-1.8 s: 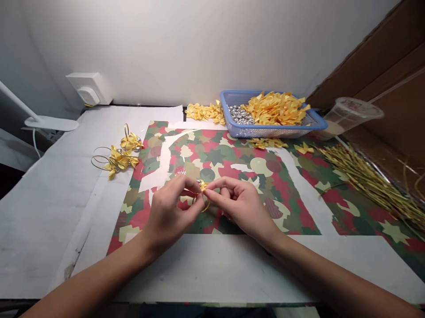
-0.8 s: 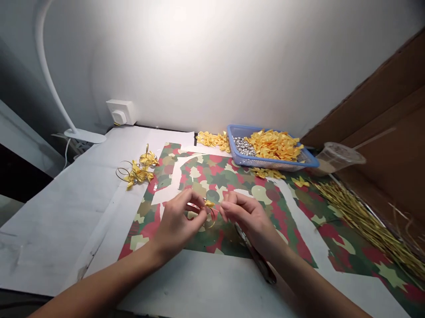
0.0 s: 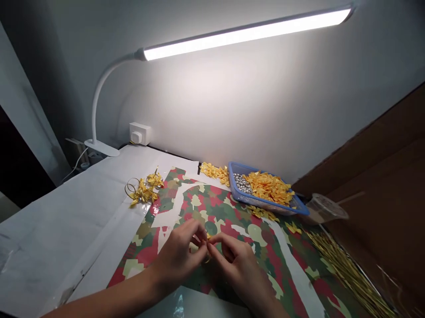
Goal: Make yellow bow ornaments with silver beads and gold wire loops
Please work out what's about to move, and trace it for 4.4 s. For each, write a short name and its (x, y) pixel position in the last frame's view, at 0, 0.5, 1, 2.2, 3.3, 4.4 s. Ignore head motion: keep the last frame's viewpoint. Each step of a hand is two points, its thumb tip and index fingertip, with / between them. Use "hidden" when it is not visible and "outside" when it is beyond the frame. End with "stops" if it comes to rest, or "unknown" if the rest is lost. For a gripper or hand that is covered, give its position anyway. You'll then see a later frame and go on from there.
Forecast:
right hand: (208, 241)/(207, 252) (209, 238)/(213, 250) (205, 244)/(218, 264) (211, 242)/(204, 242) stops

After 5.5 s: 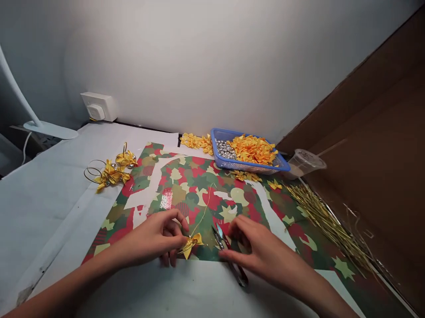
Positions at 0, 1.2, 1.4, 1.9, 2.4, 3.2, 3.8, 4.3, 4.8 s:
yellow bow ornament with bead and wire loop: (191, 244) (195, 246) (198, 247) (195, 243) (200, 239) (197, 230) (195, 227) (195, 229) (195, 226)
red and black thread snips: (229, 251) (229, 221) (221, 239) (225, 226) (226, 224) (229, 224) (224, 227) stops
left hand: (188, 240)/(185, 233) (186, 246)/(184, 243) (189, 246)/(186, 251) (199, 250)/(209, 246) (201, 240)/(213, 234) (192, 235)/(204, 219) (191, 232)/(205, 217) (191, 233)/(204, 221) (191, 234)/(205, 221)
right hand: (221, 243)/(232, 240) (212, 235)/(205, 226) (200, 253)/(202, 249) (205, 232)/(208, 245) (206, 229)/(210, 243) (231, 226)/(221, 226) (222, 229)/(220, 237) (218, 231)/(218, 237) (219, 231)/(219, 233)

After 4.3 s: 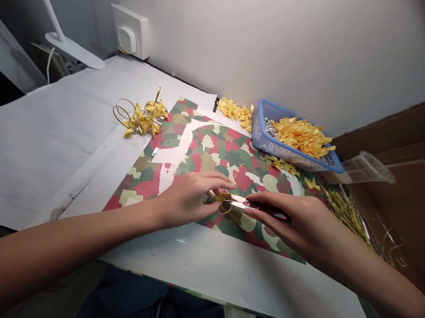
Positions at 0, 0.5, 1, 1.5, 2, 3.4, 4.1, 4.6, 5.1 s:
yellow bow ornament with bead and wire loop: (222, 197) (223, 194) (225, 193) (223, 192) (224, 192) (222, 190) (222, 191) (214, 191) (214, 185)
red and black thread snips: (256, 206) (256, 204) (255, 200) (254, 202) (254, 200) (248, 195) (248, 196) (262, 188) (251, 184)
left hand: (218, 199)/(236, 191) (217, 201)/(237, 192) (217, 202)/(238, 194) (215, 201)/(237, 194) (214, 201)/(237, 194) (214, 200)/(237, 188) (213, 200)/(237, 189) (215, 198)/(240, 184) (200, 162)/(209, 154)
right hand: (250, 205)/(245, 211) (252, 206)/(247, 208) (249, 201)/(243, 202) (250, 202)/(243, 202) (249, 201)/(241, 201) (241, 197)/(235, 200) (242, 198)/(237, 201) (257, 190)/(257, 189) (241, 177)/(234, 171)

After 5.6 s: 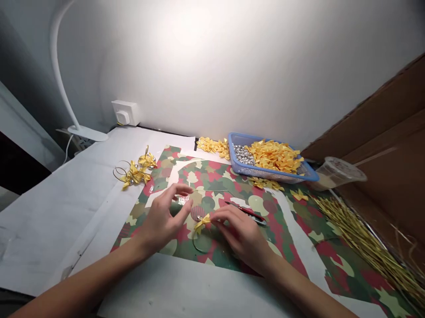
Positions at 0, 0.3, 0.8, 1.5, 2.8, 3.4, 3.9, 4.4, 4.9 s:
yellow bow ornament with bead and wire loop: (202, 223) (210, 225) (210, 222) (212, 226) (211, 221) (144, 156) hidden hidden hidden
plain yellow ribbon bow: hidden hidden hidden hidden hidden hidden hidden (202, 137) (210, 152)
left hand: (190, 200)/(192, 195) (212, 217)/(210, 222) (212, 224)/(206, 212) (218, 235)/(206, 228) (214, 229)/(208, 214) (155, 153)/(145, 155) (166, 127)/(162, 122) (208, 143)/(203, 139) unknown
right hand: (218, 220)/(210, 225) (230, 226)/(219, 226) (221, 218)/(219, 225) (228, 213)/(211, 208) (217, 228)/(208, 207) (220, 224)/(208, 207) (222, 228)/(209, 213) (231, 234)/(213, 217) (231, 231)/(213, 216)

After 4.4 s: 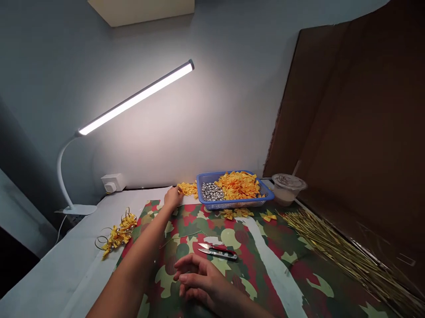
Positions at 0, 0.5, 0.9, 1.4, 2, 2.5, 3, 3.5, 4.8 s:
plain yellow ribbon bow: (181, 189) (183, 204) (185, 225) (186, 261) (182, 270) (186, 263) (168, 235) (172, 240) (189, 294)
right hand: (178, 282)/(178, 269) (180, 278)/(179, 268) (191, 253)/(188, 248) (189, 254)/(190, 260) (183, 265)/(187, 274) (181, 268)/(185, 267) (193, 247)/(197, 254) (215, 225)/(220, 229) (163, 254)/(161, 250)

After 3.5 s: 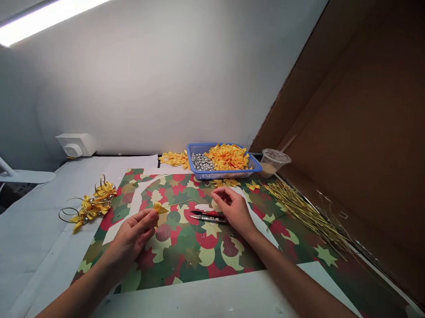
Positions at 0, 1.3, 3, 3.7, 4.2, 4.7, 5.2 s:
plain yellow ribbon bow: (159, 211) (182, 261) (173, 273) stops
thin gold wire piece: (181, 203) hidden hidden (170, 147) (169, 147) (168, 155) (151, 158)
left hand: (159, 212)/(154, 218) (175, 263)/(173, 271) (130, 172)/(151, 192) (168, 159)/(169, 168) (172, 165)/(173, 169) (178, 175)/(162, 177) (151, 135)/(143, 135)
right hand: (209, 194)/(212, 198) (148, 226)/(146, 223) (146, 171)/(154, 175) (172, 144)/(177, 146) (173, 146)/(178, 146) (169, 155)/(178, 149) (165, 157)/(169, 152)

